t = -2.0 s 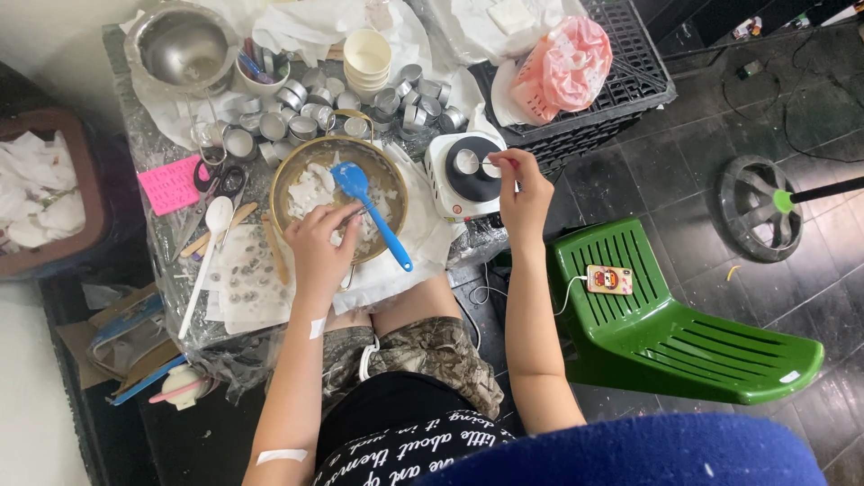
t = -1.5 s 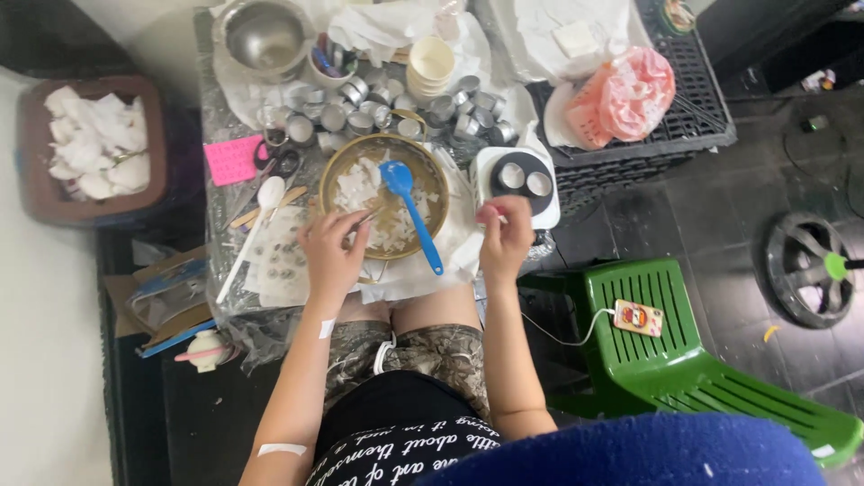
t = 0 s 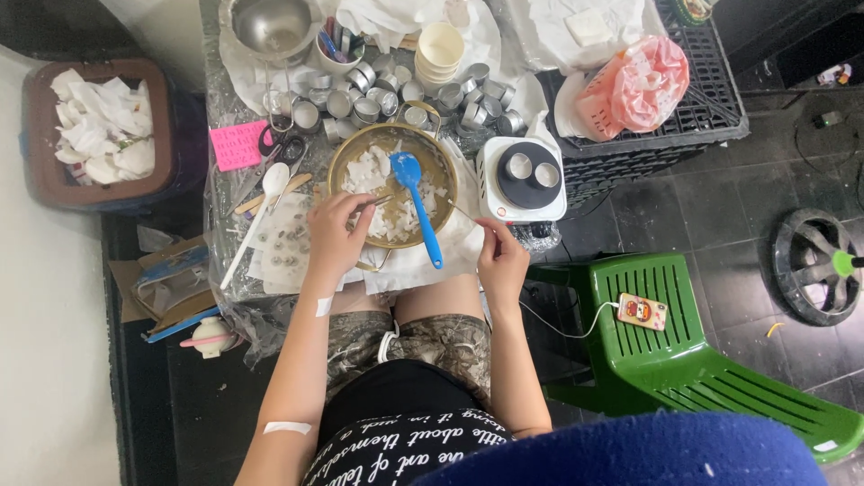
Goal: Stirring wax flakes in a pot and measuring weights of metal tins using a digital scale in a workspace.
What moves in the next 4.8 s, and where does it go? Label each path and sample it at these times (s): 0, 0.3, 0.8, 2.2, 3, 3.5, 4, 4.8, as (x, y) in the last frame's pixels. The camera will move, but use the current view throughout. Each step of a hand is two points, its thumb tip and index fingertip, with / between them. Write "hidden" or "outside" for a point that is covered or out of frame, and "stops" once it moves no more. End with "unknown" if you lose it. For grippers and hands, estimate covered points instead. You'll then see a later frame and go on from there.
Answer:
thin stick: (462, 212) (464, 215) (461, 212) (461, 210) (460, 210) (519, 223) hidden hidden
right hand: (487, 228)/(480, 220) (491, 230)/(484, 223) (484, 234)/(476, 219) (483, 232)/(476, 218) (482, 231)/(474, 215) (548, 212)/(545, 216) (607, 184)/(592, 194) (591, 155)/(585, 160)

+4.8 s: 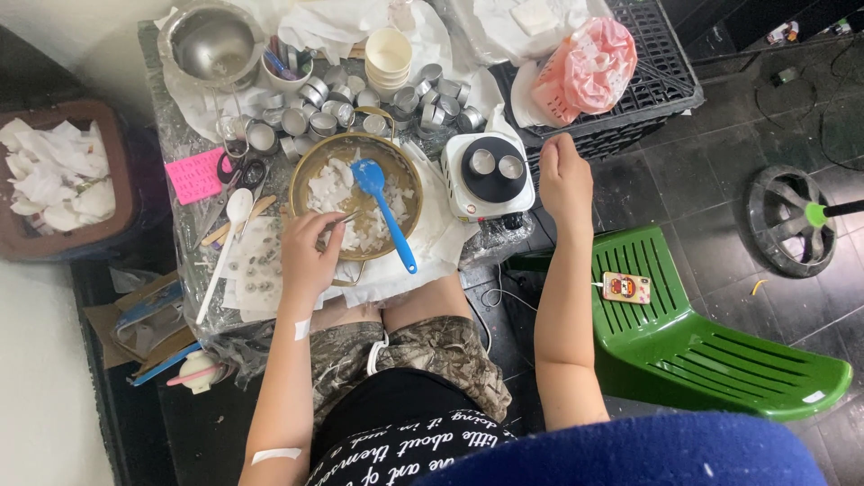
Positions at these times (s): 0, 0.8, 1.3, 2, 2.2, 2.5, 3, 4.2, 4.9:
right hand: (551, 143)/(546, 149) (539, 144)/(541, 136) (540, 144)/(555, 150) (565, 147)/(565, 134) (560, 148)/(560, 137) (554, 150)/(555, 138) (549, 149)/(558, 144) stops

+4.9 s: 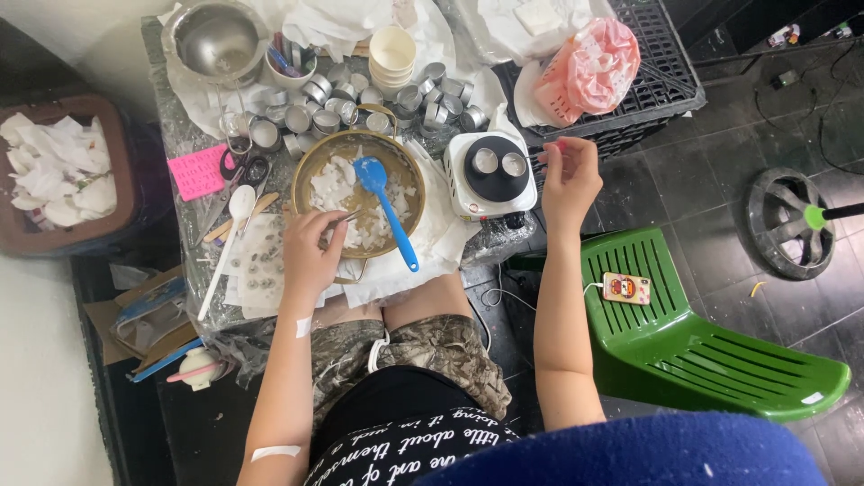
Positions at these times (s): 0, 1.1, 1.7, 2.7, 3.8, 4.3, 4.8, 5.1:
thin stick: (536, 155) (493, 153) (495, 153) (500, 157) (503, 156) (497, 158) (490, 159) (502, 158)
right hand: (551, 146)/(560, 143) (499, 140)/(512, 142) (511, 139)/(512, 129) (525, 144)/(520, 125) (522, 142)/(527, 134) (510, 141)/(517, 137) (495, 144)/(510, 142) (517, 140)/(525, 135)

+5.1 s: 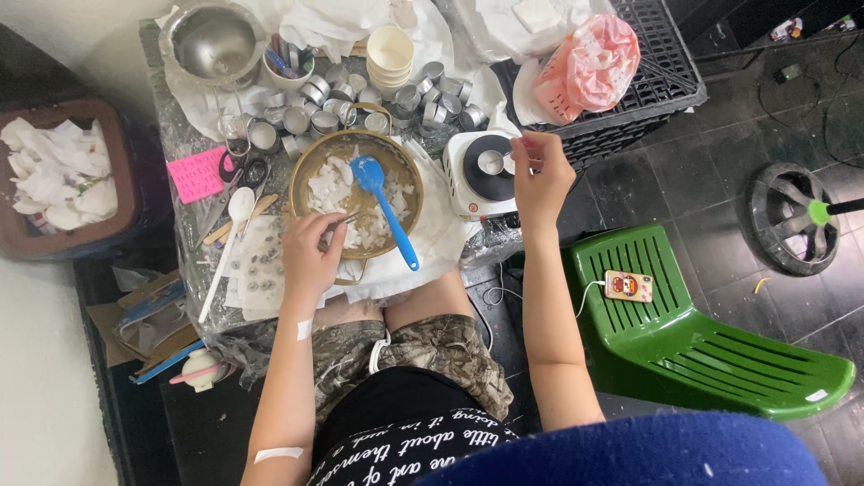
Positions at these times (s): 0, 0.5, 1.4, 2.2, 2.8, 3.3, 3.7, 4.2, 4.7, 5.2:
metal tweezers: (346, 219) (346, 219) (373, 204) (462, 170) (353, 192) (359, 197) stops
left hand: (346, 226)/(345, 219) (346, 226)/(345, 219) (372, 210)/(370, 198) (454, 179)/(453, 169) (354, 199)/(352, 190) (358, 203)/(357, 198) stops
right hand: (517, 140)/(525, 135) (512, 140)/(524, 140) (535, 135)/(537, 133) (532, 138)/(536, 136) (512, 140)/(516, 138) (511, 142)/(515, 140) (512, 147)/(516, 146) (508, 145)/(513, 144) (516, 145)/(521, 144) (517, 143)/(525, 142)

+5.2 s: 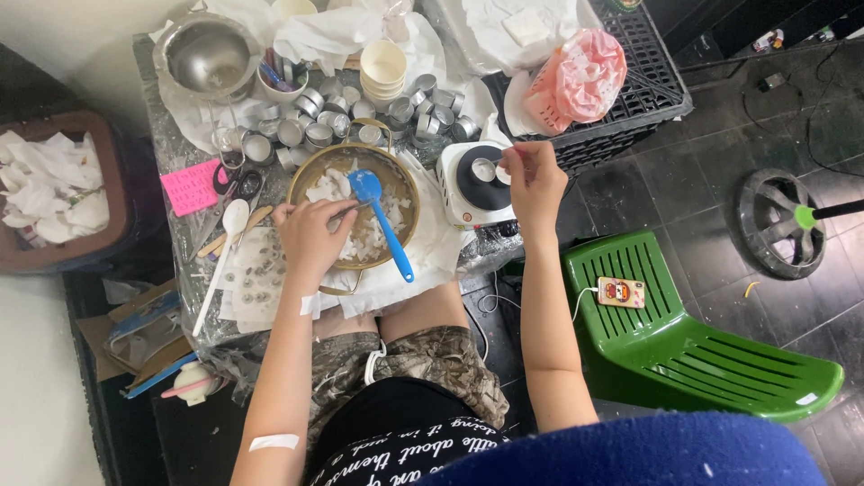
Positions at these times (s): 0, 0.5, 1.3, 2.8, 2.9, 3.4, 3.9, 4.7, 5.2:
thin stick: (494, 165) (490, 167) (492, 169) (497, 171) (494, 172) (502, 170) (533, 163) (532, 175) (526, 165)
right hand: (510, 150)/(518, 149) (508, 153)/(514, 153) (513, 153)/(517, 154) (522, 155)/(526, 154) (517, 155)/(520, 156) (516, 152)/(521, 152) (554, 153)/(558, 152) (552, 161)/(555, 161) (557, 153)/(559, 152)

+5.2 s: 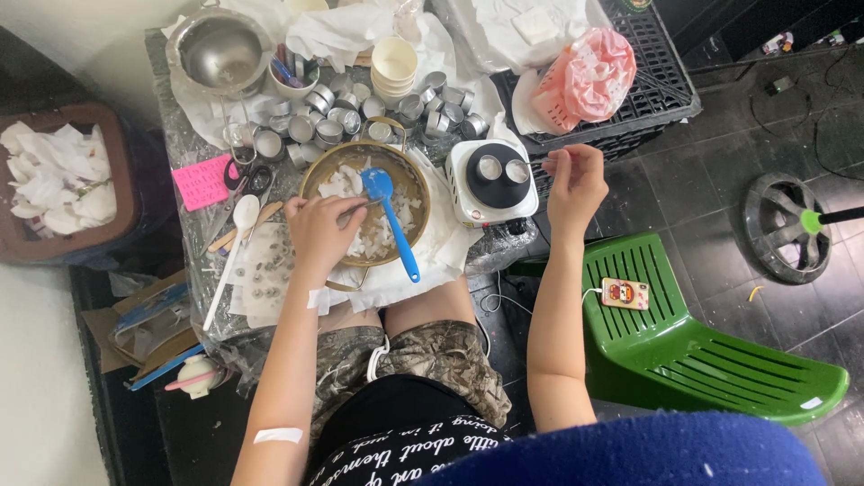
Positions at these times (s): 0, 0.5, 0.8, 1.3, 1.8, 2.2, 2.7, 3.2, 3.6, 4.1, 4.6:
thin stick: (532, 163) (521, 169) (531, 168) (526, 170) (526, 175) (522, 169) (506, 165) (511, 164) (513, 169) stops
right hand: (563, 151)/(566, 150) (548, 156)/(551, 156) (558, 154)/(560, 153) (559, 159)/(561, 157) (552, 166)/(554, 165) (553, 159)/(555, 157) (528, 153)/(529, 153) (533, 151)/(533, 151) stops

